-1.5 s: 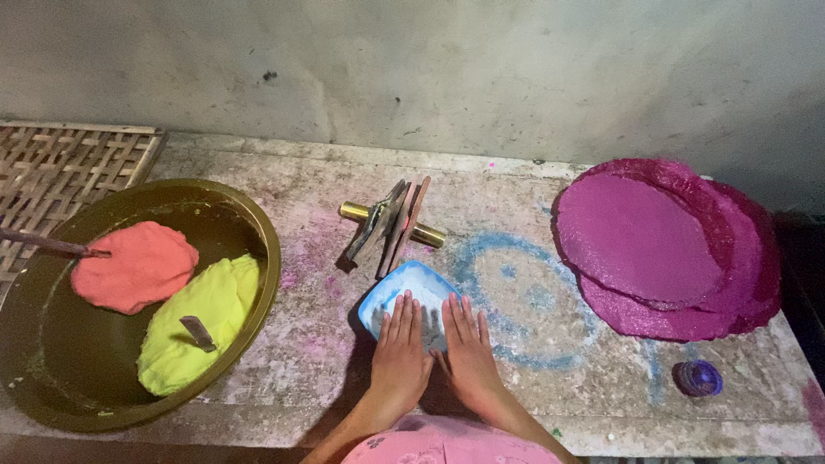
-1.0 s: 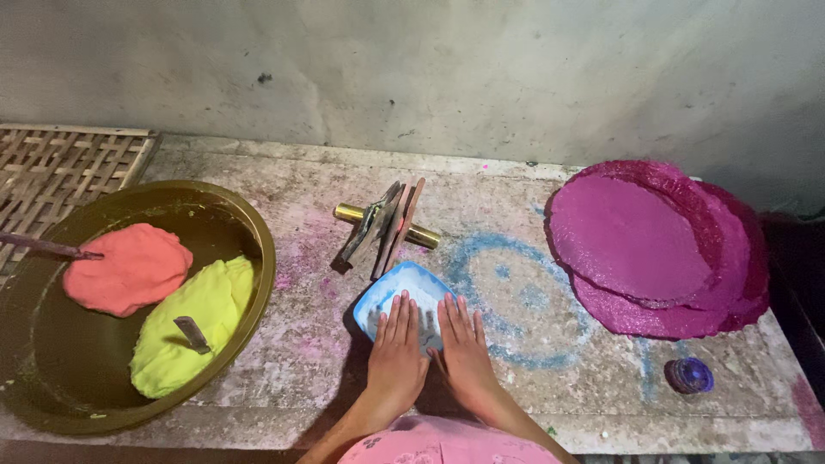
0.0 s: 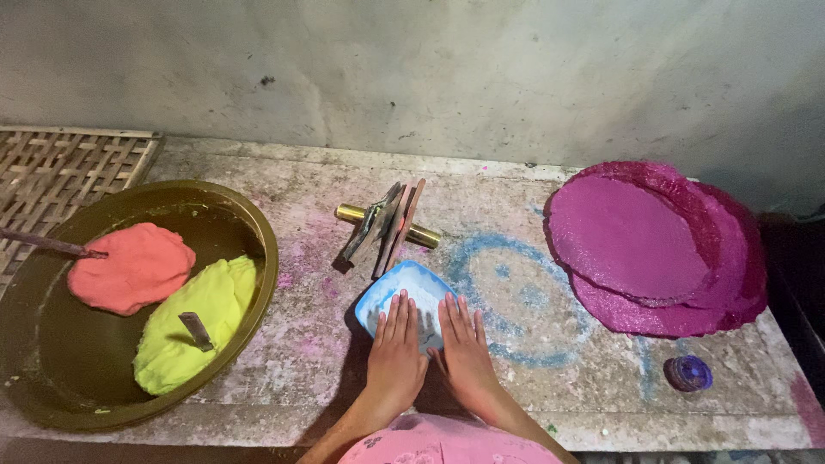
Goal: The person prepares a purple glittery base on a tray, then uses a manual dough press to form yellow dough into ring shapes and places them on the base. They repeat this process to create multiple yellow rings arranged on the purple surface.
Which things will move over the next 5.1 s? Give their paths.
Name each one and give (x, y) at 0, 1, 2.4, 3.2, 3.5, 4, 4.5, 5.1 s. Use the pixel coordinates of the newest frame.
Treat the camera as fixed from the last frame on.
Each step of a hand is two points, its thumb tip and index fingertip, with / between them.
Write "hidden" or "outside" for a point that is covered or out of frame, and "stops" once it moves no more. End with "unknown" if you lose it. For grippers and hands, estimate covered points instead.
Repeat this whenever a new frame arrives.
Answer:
round dark tray with magenta mesh liner: hidden hidden hidden (784, 290) (785, 408) (545, 337) (430, 330) (429, 323)
stack of magenta mesh sheets: (642, 242) (642, 242) (659, 237) (625, 241) stops
left hand: (423, 355)/(410, 304) (379, 369)/(373, 331) (370, 388)/(364, 353) (342, 366)/(331, 333) (382, 344)/(382, 312) (434, 336)/(443, 314) (313, 326)/(323, 315) (356, 326)/(329, 296)
right hand: (433, 349)/(446, 302) (543, 335)/(564, 306) (709, 264)/(694, 248) outside outside (626, 436)/(599, 432) (531, 377)/(554, 363) (503, 306)/(526, 288)

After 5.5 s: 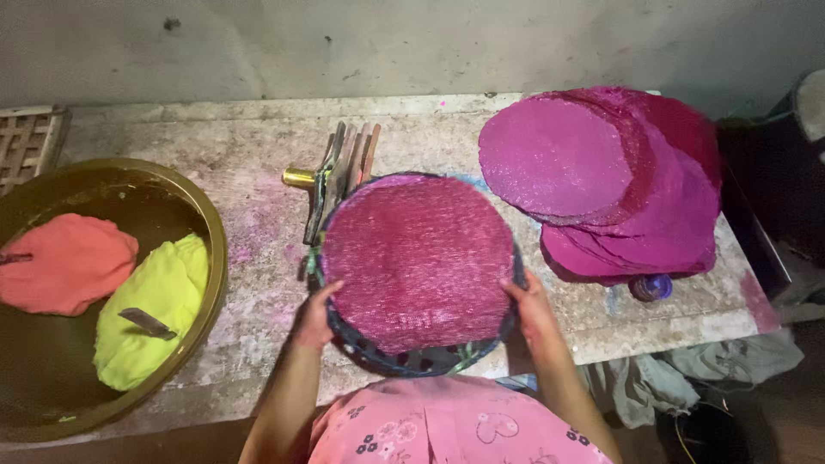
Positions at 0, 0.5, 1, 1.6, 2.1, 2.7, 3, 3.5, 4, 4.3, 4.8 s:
round dark tray with magenta mesh liner: (418, 272) (425, 274) (421, 274) (421, 274) (501, 240) (639, 218) (477, 246) (404, 279) (434, 272) stops
blue square dish: (374, 271) (374, 271) (374, 271) (374, 271) (374, 271) (427, 265) hidden hidden hidden hidden hidden
dark wooden dough press with brass barrel: (327, 179) (327, 179) (327, 179) (305, 165) (297, 164) (294, 171) stops
olive basin of colored dough: (93, 296) (93, 296) (93, 296) (93, 296) (93, 296) (93, 296) (93, 296) (93, 296) (93, 296) (93, 296) (122, 255)
left hand: (339, 281)/(349, 273) (347, 279)/(344, 258) (308, 232)/(297, 220) (307, 201)/(288, 182) (325, 176)/(322, 164) (382, 274)/(383, 257) (342, 264)/(358, 257) (284, 291)/(304, 279) (268, 355)/(263, 338) (36, 398)/outside (18, 314)/(3, 285)
right hand: (499, 280)/(502, 263) (506, 283)/(509, 269) (547, 285)/(557, 271) (584, 330)/(587, 320) (581, 302)/(578, 304) (676, 324)/(689, 298) (550, 321)/(552, 314) (488, 326)/(482, 314) (532, 286)/(541, 269) (367, 286)/(364, 260) (295, 208)/(296, 210)

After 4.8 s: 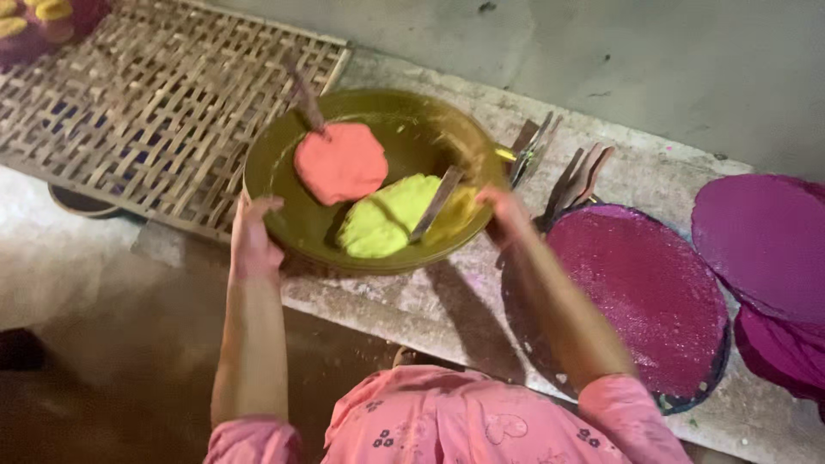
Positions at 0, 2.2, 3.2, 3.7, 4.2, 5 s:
olive basin of colored dough: (374, 180) (656, 278) stops
stack of magenta mesh sheets: (767, 251) (789, 201) (731, 122) outside (751, 185) (755, 220)
left hand: (274, 194)/(267, 168) (533, 273)/(507, 251) (742, 36)/(739, 15) (763, 205)/(823, 135) (676, 147)/(703, 116) (704, 176)/(708, 147)
right hand: (476, 192)/(475, 193) outside/(822, 187) outside outside/(817, 158) (781, 348)/(785, 339) (707, 229)/(699, 205)

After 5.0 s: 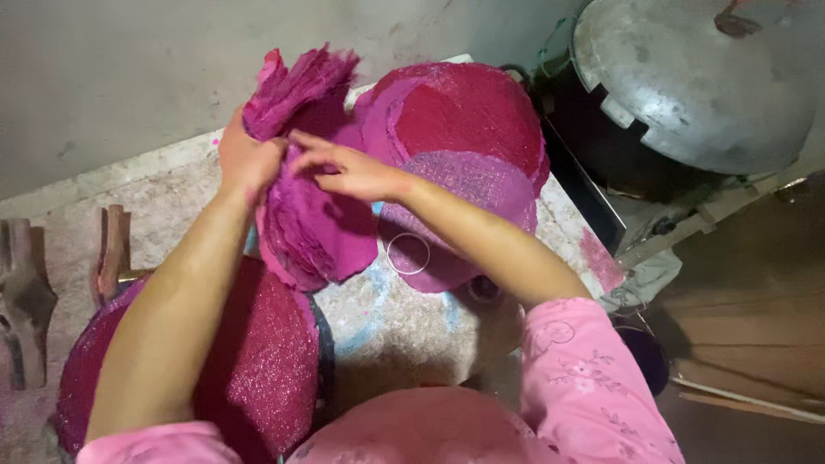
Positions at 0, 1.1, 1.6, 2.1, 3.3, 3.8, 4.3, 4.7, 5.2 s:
round dark tray with magenta mesh liner: (219, 361) (219, 361) (219, 361) (219, 361) (219, 361) (201, 387) (231, 364) (253, 352) (234, 366)
dark wooden dough press with brass barrel: (22, 302) (22, 302) (22, 302) (22, 302) (22, 302) (22, 302) (22, 302) (22, 302) (48, 282)
stack of magenta mesh sheets: (307, 174) (447, 138) (434, 133) stops
single purple mesh sheet: (464, 213) (469, 254) (589, 35) (468, 126) (419, 126) stops
white plastic ring: (409, 253) (509, 221) (590, 12) (501, 161) (474, 173) (449, 220) (243, 408) (203, 446) (203, 446)
left hand: (283, 135)/(265, 104) (453, 232)/(455, 181) (299, 248)/(294, 213) (126, 389)/(96, 368) (131, 375)/(93, 370) (165, 429)/(147, 418) (257, 395)/(226, 381) (251, 375)/(240, 358) (235, 445)/(227, 417)
right hand: (320, 185)/(290, 172) (521, 206)/(524, 207) outside (511, 162)/(517, 161) (479, 153)/(477, 153) (459, 187)/(454, 188) (299, 334)/(298, 329) (213, 294)/(209, 279) (93, 268)/(110, 272)

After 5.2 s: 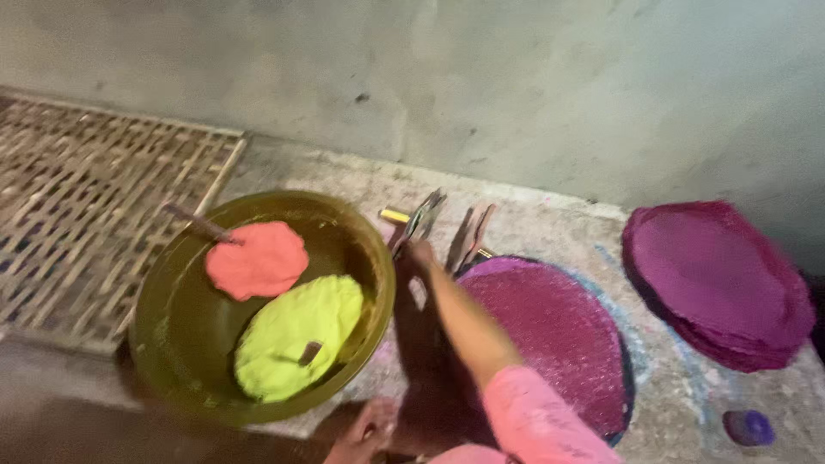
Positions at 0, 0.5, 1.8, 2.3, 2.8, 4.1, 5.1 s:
dark wooden dough press with brass barrel: (416, 226) (467, 324) (410, 329) (223, 289) (183, 314) (189, 311) (266, 303)
short dough spatula: (309, 353) (309, 353) (309, 353) (309, 353) (364, 355) (340, 379) (275, 326)
left hand: (404, 420)/(404, 393) (437, 360)/(418, 302) (401, 378)/(404, 321) (284, 312)/(270, 287) (256, 331)/(221, 289) (267, 328)/(242, 290) (322, 331)/(321, 271)
right hand: (396, 231)/(397, 239) (519, 350)/(503, 320) (526, 350)/(508, 307) (390, 302)/(381, 293) (382, 365)/(391, 355) (394, 389)/(380, 380) (353, 344)/(345, 323)

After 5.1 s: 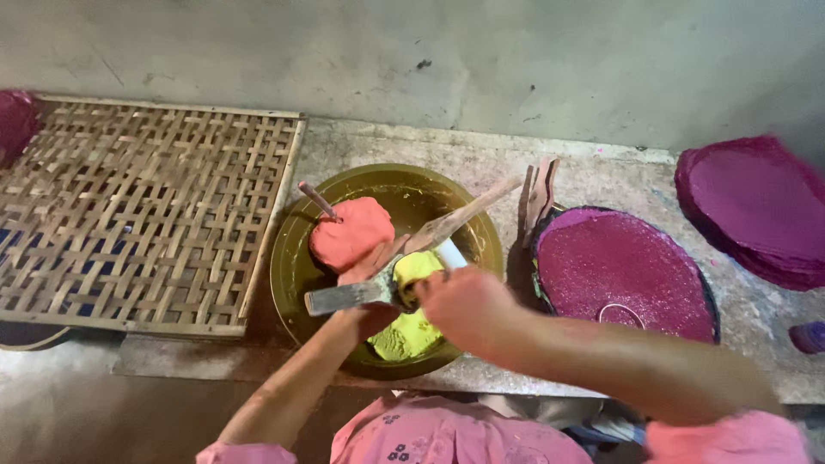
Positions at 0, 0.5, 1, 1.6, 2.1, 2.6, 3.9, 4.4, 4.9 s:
dark wooden dough press with brass barrel: (391, 271) (374, 259) (352, 247) (363, 239) (352, 245) (358, 236) (422, 310) (412, 303) (456, 268)
short dough spatula: (415, 289) (428, 269) (444, 249) (426, 255) (468, 205) (441, 224) hidden hidden hidden
left hand: (407, 297)/(398, 242) (397, 278)/(376, 232) (376, 259)/(366, 230) (384, 252)/(368, 216) (357, 280)/(367, 259) (370, 275)/(376, 259) (440, 332)/(444, 305) (435, 353)/(449, 307) (442, 309)/(426, 249)
right hand: (452, 304)/(440, 286) (484, 291)/(466, 265) (481, 273)/(460, 252) (438, 271)/(428, 242) (487, 230)/(476, 200) (450, 243)/(443, 216) (496, 327)/(481, 305) (450, 332)/(440, 283) (526, 364)/(495, 330)

